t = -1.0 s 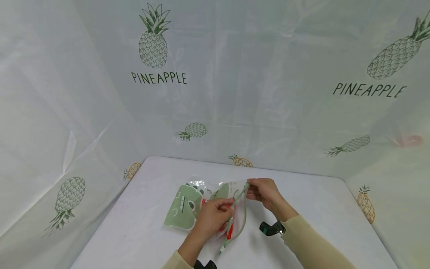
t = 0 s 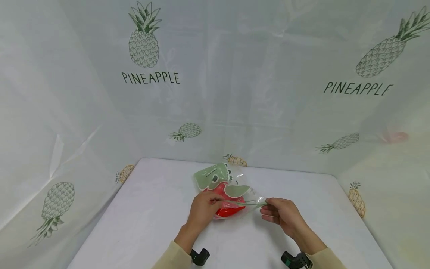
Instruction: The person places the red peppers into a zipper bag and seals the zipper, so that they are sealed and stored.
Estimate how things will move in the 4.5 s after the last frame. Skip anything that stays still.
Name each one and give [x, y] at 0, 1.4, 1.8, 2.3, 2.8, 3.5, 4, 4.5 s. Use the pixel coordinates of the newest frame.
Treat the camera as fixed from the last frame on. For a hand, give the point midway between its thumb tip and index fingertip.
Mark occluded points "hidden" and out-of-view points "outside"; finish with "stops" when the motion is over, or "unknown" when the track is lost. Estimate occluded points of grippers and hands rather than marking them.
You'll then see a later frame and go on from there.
left hand: [225, 204] [199, 222] [198, 223] [200, 228] [201, 218] [205, 222] [208, 225] [209, 228]
right hand: [267, 204] [268, 223] [266, 226] [265, 229] [266, 221] [246, 222] [215, 225] [209, 227]

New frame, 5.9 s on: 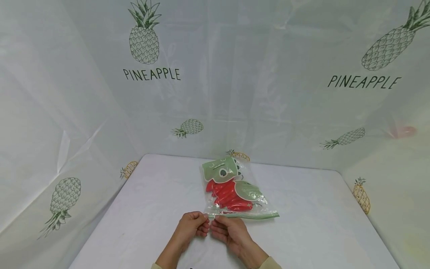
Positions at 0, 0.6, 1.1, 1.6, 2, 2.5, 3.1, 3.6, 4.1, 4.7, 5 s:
right hand: [214, 221] [214, 221] [215, 221] [218, 220] [220, 221] [222, 220] [226, 219] [228, 218] [230, 217] [235, 217] [237, 218]

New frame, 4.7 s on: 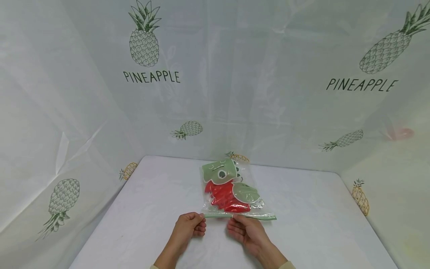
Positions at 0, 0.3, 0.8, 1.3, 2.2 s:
right hand: [233, 219] [236, 220] [243, 221] [251, 222] [268, 224]

